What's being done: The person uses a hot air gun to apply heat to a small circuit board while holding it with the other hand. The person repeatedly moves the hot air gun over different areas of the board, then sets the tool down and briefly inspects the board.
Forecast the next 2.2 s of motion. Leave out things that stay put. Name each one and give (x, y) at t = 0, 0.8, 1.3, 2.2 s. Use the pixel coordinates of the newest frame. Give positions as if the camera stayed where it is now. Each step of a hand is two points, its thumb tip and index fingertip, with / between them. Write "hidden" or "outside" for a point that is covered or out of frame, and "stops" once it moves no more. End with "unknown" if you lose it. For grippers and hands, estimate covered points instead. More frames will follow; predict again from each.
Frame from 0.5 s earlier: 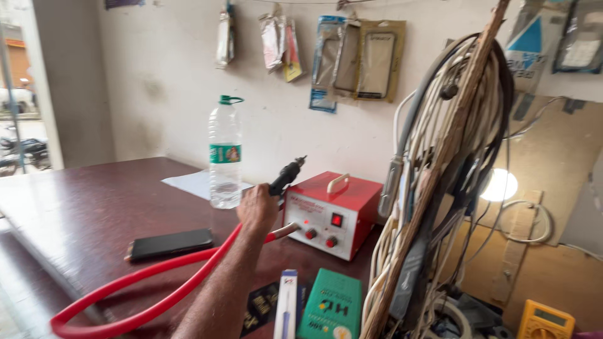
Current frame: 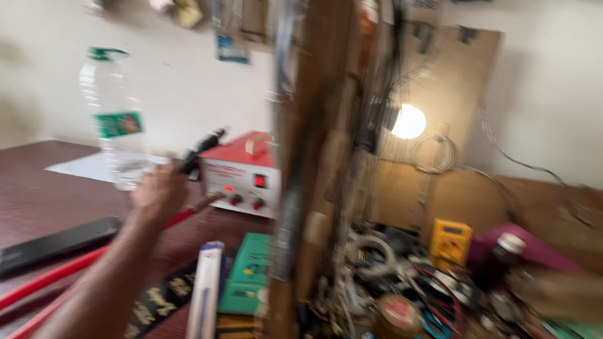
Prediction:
black hot air gun with red hose: (200, 151) (181, 158) (164, 165) hidden
left hand: (182, 183)/(169, 169) outside/(375, 326) outside/(412, 312) (420, 338)/(420, 314)

